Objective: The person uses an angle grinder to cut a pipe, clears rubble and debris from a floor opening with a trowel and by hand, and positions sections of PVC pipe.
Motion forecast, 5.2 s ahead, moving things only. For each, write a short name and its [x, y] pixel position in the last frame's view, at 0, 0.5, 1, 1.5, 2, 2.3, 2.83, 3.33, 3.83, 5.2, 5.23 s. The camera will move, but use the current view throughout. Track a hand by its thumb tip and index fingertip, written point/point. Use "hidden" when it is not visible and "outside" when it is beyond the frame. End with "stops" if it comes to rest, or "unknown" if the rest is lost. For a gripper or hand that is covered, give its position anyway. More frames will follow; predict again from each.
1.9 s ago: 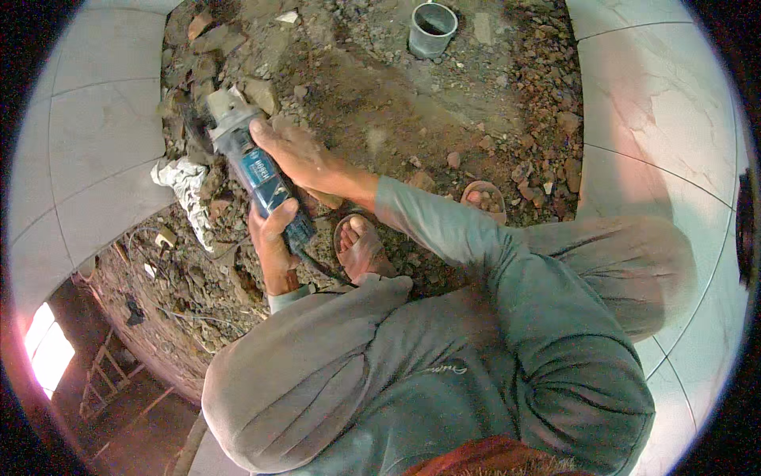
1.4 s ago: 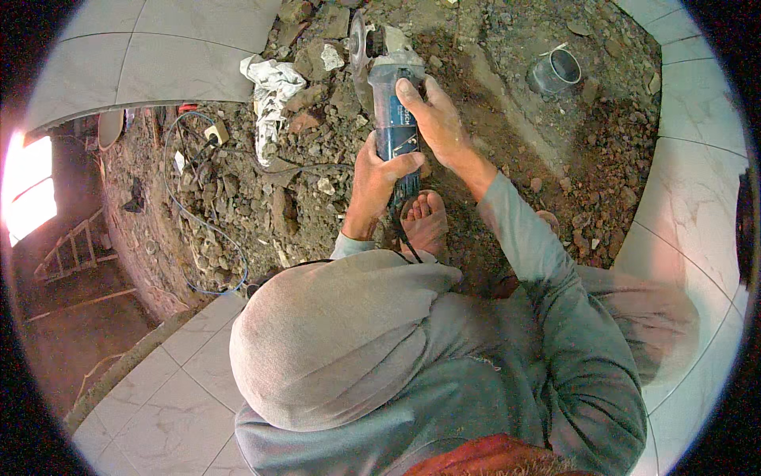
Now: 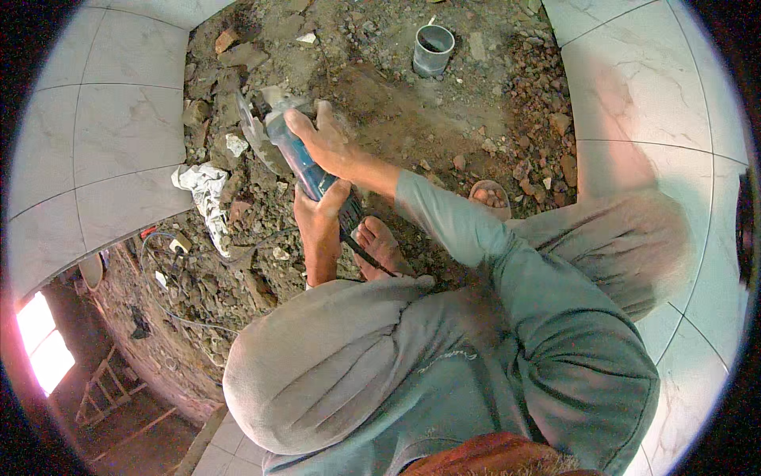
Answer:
blue and silver angle grinder: [297, 150] [295, 120] [337, 59] [352, 38] [369, 38] [375, 40] [384, 39] stops
left hand: [343, 180]/[329, 167] [305, 172]/[318, 155] [338, 119]/[327, 102] [219, 183]/[204, 185] [219, 207]/[206, 198] [216, 202]/[211, 191] [220, 203]/[212, 193] [221, 205]/[211, 194] [229, 206]/[217, 191] [224, 210]/[212, 196] [224, 210]/[213, 196]
right hand: [292, 120]/[314, 113] [286, 150]/[286, 138] [316, 70]/[325, 65] [333, 26]/[362, 36] [356, 27]/[379, 40] [369, 24]/[385, 42] stops

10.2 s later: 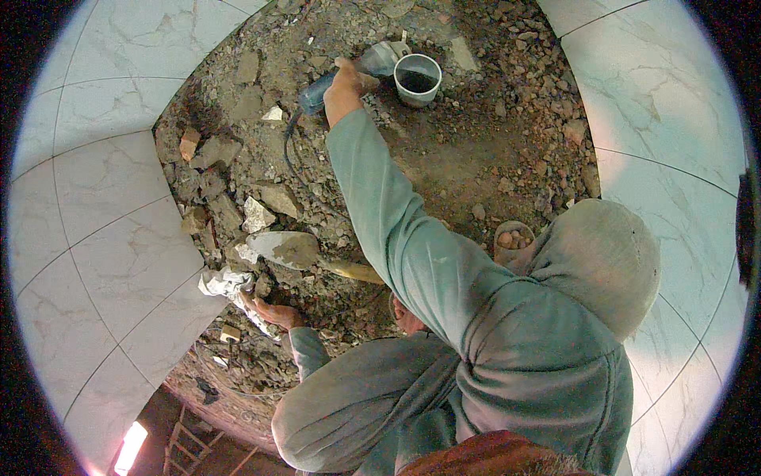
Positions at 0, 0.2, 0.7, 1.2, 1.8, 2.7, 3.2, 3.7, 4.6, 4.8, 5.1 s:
blue and silver angle grinder: [348, 76] [349, 78] [334, 86] [344, 90] [344, 98] [360, 113] [374, 116] [380, 122] [403, 138] [418, 136] [419, 139]
left hand: [265, 305]/[249, 292] [264, 305]/[248, 291] [260, 303]/[243, 292] [256, 301]/[243, 290] [258, 300]/[244, 287] [256, 297]/[243, 285] stops
right hand: [333, 63]/[359, 70] [333, 65]/[359, 70] [331, 70]/[357, 71] [328, 80]/[353, 77] [334, 88]/[352, 69] [359, 121]/[341, 102] [344, 109]/[363, 105] [367, 127]/[359, 109] [384, 142]/[395, 128] [399, 143]/[409, 130] [405, 147]/[415, 129]

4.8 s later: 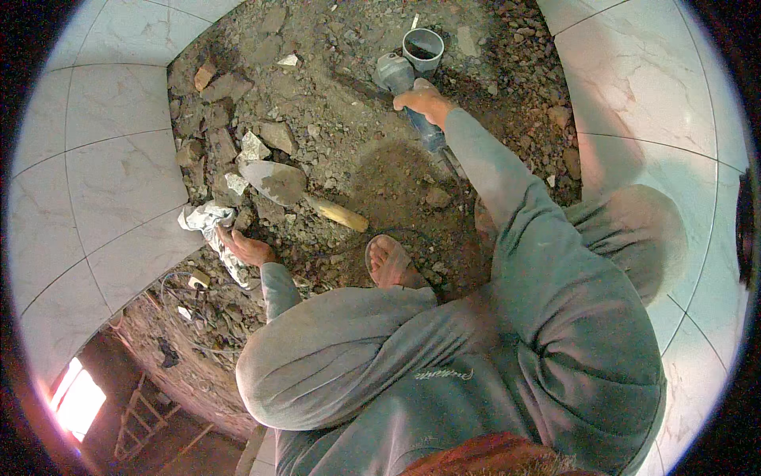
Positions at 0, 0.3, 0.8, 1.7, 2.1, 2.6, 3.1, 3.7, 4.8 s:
blue and silver angle grinder: [413, 102] [414, 105] [419, 106] [426, 109] [431, 111] [445, 113] [414, 126] [323, 175] [291, 207]
left hand: [232, 235]/[225, 224] [232, 235]/[219, 225] [232, 235]/[219, 226] [232, 234]/[217, 226] [232, 234]/[219, 224] [234, 229]/[220, 223] [312, 216]/[315, 209] [366, 208]/[362, 190] [339, 234]/[326, 217]
right hand: [395, 105]/[405, 97] [400, 109]/[411, 97] [408, 115]/[421, 101] [418, 119]/[432, 107] [424, 120]/[435, 107] [436, 120]/[445, 109] [405, 131]/[410, 117] [327, 182]/[312, 184] [320, 144]/[316, 127]

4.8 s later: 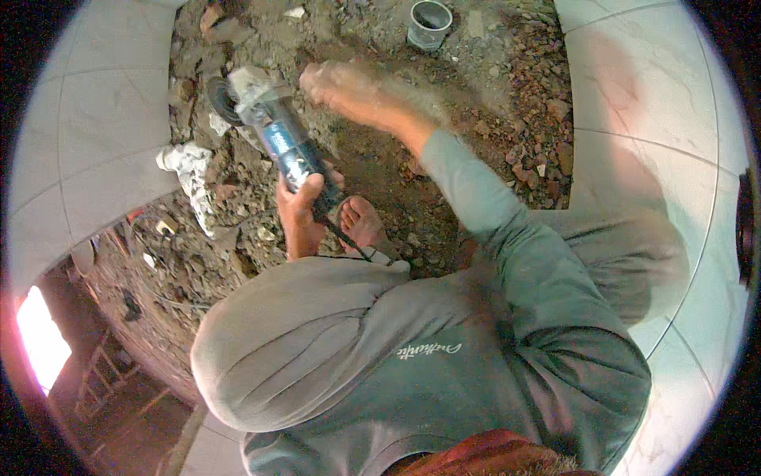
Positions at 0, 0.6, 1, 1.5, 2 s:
blue and silver angle grinder: [278, 137] [237, 205] [229, 217] stops
left hand: [321, 173]/[311, 157] [266, 223]/[262, 217] [257, 233]/[254, 228] [257, 232]/[255, 228] [259, 227]/[259, 223]
right hand: [323, 80]/[324, 67] [420, 34]/[419, 4] [428, 19]/[430, 6] [428, 20]/[430, 6] [436, 18]/[452, 8]

